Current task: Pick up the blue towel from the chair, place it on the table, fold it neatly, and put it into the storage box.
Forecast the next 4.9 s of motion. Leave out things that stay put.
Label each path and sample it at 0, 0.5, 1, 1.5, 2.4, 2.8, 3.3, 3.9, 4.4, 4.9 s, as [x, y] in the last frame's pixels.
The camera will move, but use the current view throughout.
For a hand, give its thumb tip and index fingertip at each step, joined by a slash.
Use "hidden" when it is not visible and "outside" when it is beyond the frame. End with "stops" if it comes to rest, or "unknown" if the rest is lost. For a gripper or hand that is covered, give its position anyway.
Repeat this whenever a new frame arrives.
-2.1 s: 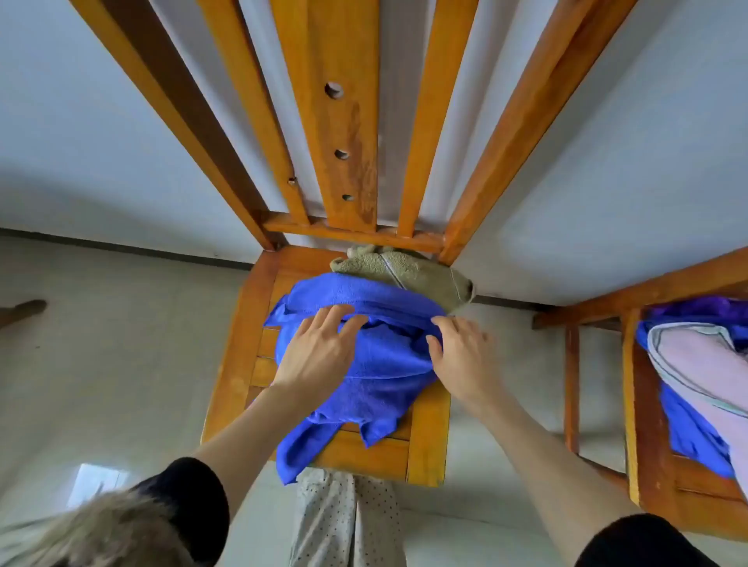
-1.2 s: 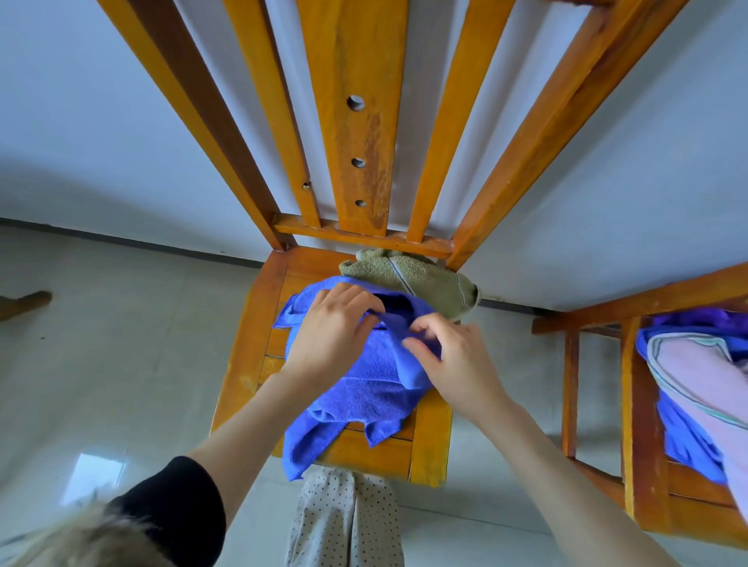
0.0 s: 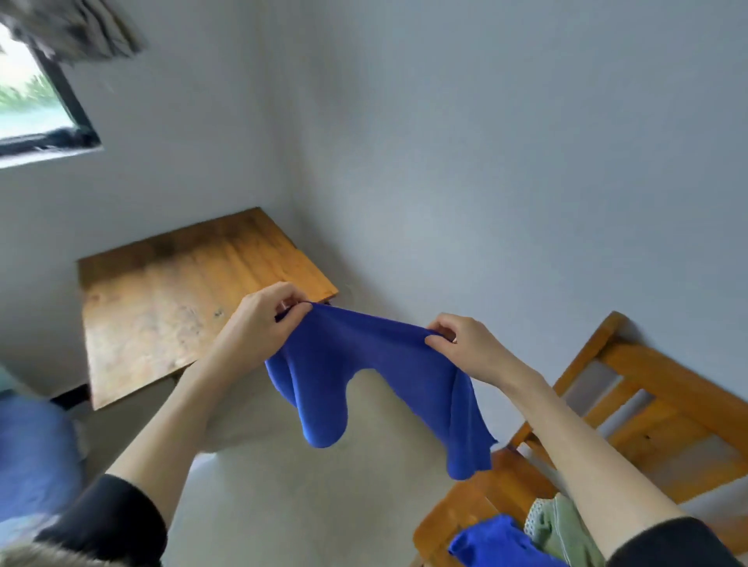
blue towel: [380, 351] [137, 371] [169, 296] [186, 276] [198, 280] [192, 281] [197, 279] [186, 274] [187, 275] [192, 281]
left hand: [305, 306]/[308, 309] [49, 305]/[41, 308] [78, 285]/[68, 289] [101, 263]/[91, 275] [125, 262]/[126, 266] [110, 292]/[106, 286] [102, 310]/[101, 314] [51, 294]/[45, 298] [115, 302]/[107, 296] [134, 297]/[128, 286]
right hand: [425, 336]/[423, 343] [232, 276]/[237, 285] [222, 232]/[233, 238] [235, 222]/[248, 226] [227, 230]/[234, 233] [194, 261]/[194, 252] [160, 295]/[168, 288] stops

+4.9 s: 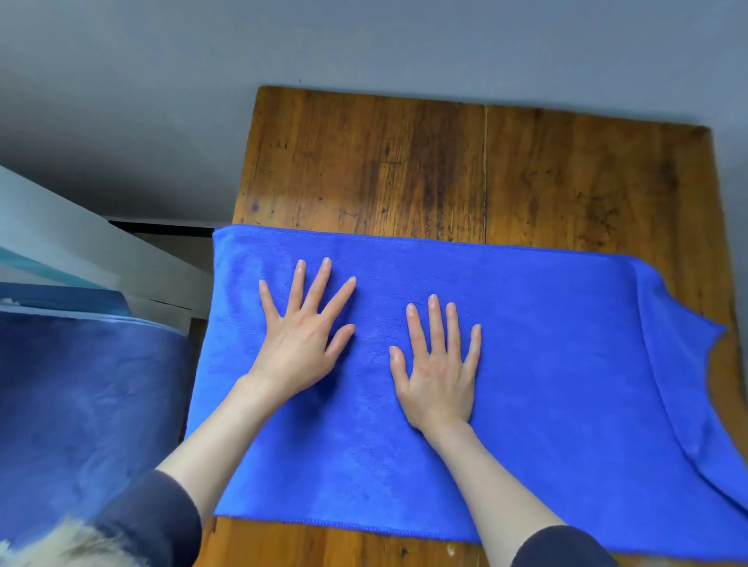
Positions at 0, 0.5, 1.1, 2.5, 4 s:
blue towel: [485, 386] [443, 384] [506, 364] [522, 392] [369, 381]
left hand: [349, 323]/[349, 274] [525, 346]/[526, 311] [644, 349]/[643, 300] [636, 313]/[636, 317] [321, 334]/[300, 287]
right hand: [399, 345]/[415, 307] [646, 342]/[646, 330] [734, 316]/outside [721, 463]/[735, 473] [412, 349]/[427, 297]

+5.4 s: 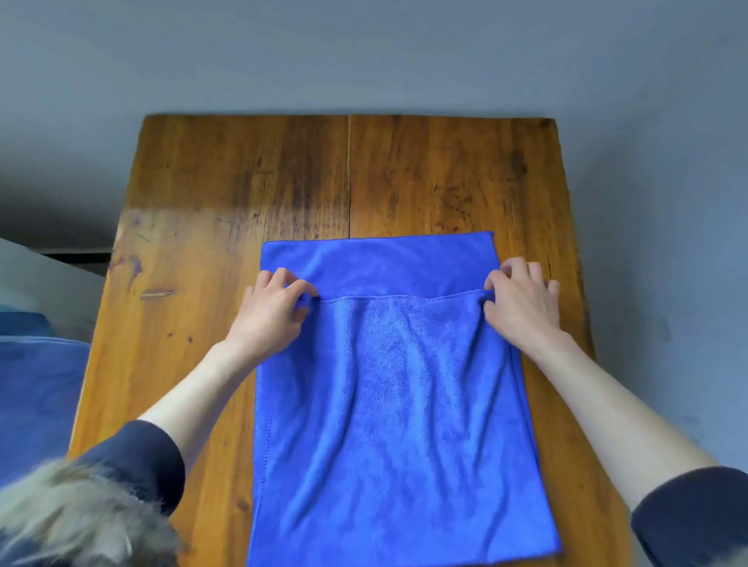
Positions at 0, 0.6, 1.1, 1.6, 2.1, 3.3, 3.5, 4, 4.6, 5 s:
blue towel: [395, 397] [391, 383] [390, 366] [390, 362] [334, 297] hidden hidden hidden [211, 169] [302, 450]
left hand: [304, 304]/[311, 289] [247, 255]/[257, 257] [282, 252]/[282, 253] [293, 248]/[289, 250] [89, 92]/[75, 104] unknown
right hand: [498, 298]/[491, 287] [527, 239]/[528, 239] [480, 240]/[479, 240] [475, 242]/[476, 245] [654, 141]/[681, 138] unknown

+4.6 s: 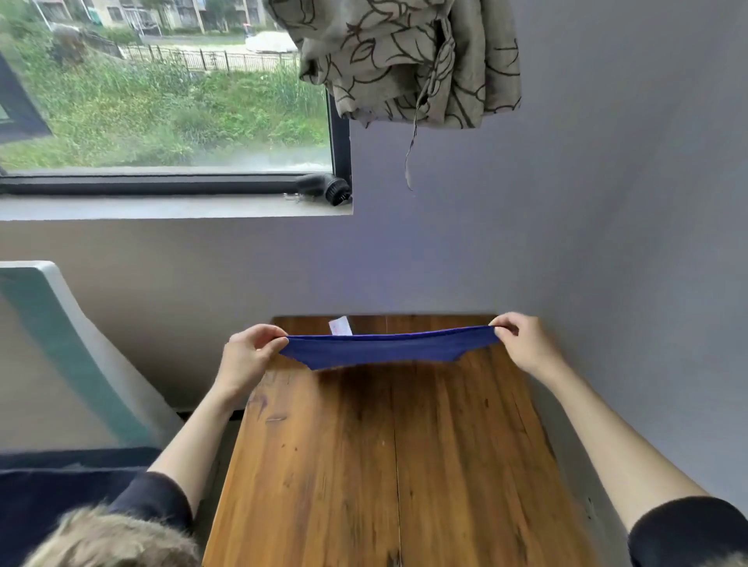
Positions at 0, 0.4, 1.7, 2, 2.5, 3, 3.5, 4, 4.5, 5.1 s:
blue towel: [386, 348] [390, 486] [389, 483] [389, 486] [388, 487] [390, 487] [388, 489] [392, 490] [380, 487] [395, 482]
left hand: [284, 342]/[287, 342] [293, 497]/[297, 503] [310, 433]/[314, 434] [313, 434]/[314, 436] [365, 471]/[362, 446] [351, 489]/[346, 463] [329, 490]/[332, 469] [309, 488]/[300, 491] [301, 477]/[297, 476] [353, 454]/[348, 439]
right hand: [498, 328]/[488, 328] [502, 495]/[495, 498] [470, 433]/[467, 431] [466, 432]/[462, 432] [402, 469]/[406, 441] [455, 479]/[462, 454] [445, 491]/[450, 462] [370, 511]/[374, 473] [358, 507]/[369, 462] [418, 498]/[417, 472]

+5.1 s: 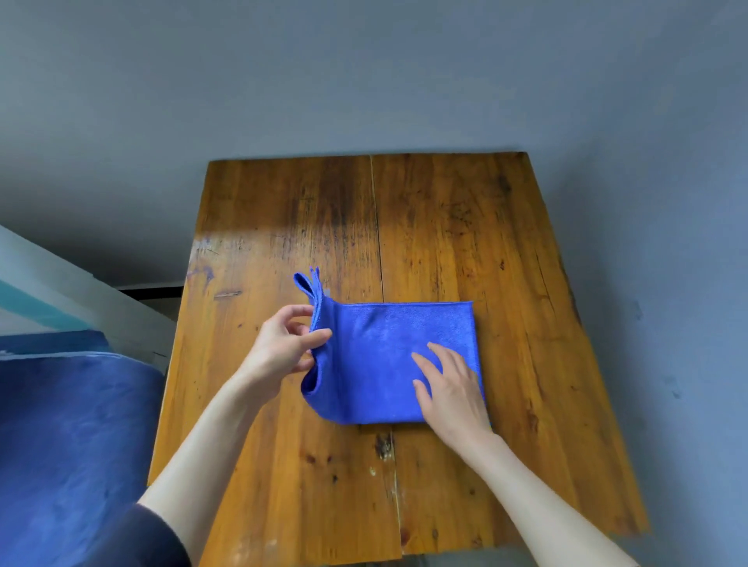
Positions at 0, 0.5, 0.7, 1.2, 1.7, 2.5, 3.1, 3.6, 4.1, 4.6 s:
blue towel: [386, 360] [417, 358] [424, 354] [434, 359] [428, 356] [429, 358] [425, 357] [427, 357] [423, 363] [381, 403]
left hand: [328, 331]/[321, 312] [430, 345]/[417, 327] [456, 340]/[445, 321] [406, 348]/[412, 327] [431, 362]/[421, 329] [418, 342]/[409, 309] [420, 390]/[408, 353] [373, 358]/[355, 331] [382, 371]/[370, 341] [336, 426]/[318, 387]
right hand: [415, 376]/[414, 346] [475, 400]/[464, 392] [486, 391]/[470, 383] [470, 352]/[469, 357] [469, 335]/[469, 337] [443, 340]/[448, 310] [443, 382]/[447, 346] [469, 354]/[481, 335] [458, 356]/[459, 362] [424, 374]/[417, 363]

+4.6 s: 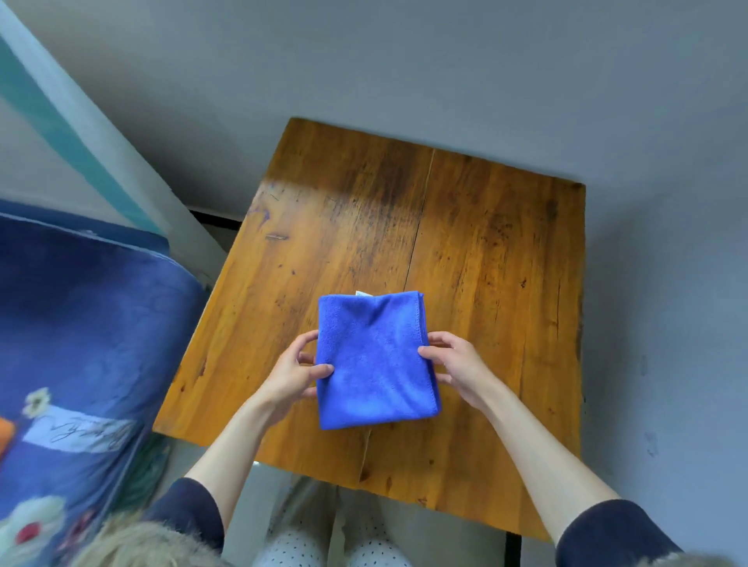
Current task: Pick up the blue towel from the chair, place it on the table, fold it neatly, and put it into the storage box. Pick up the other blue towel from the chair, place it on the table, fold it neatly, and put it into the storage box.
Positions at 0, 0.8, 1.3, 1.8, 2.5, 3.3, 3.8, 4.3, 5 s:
blue towel: [375, 360] outside outside outside outside outside outside outside hidden
left hand: [333, 367]/[328, 333] outside outside outside outside outside outside outside outside
right hand: [418, 349]/[415, 339] outside outside outside outside outside outside outside unknown

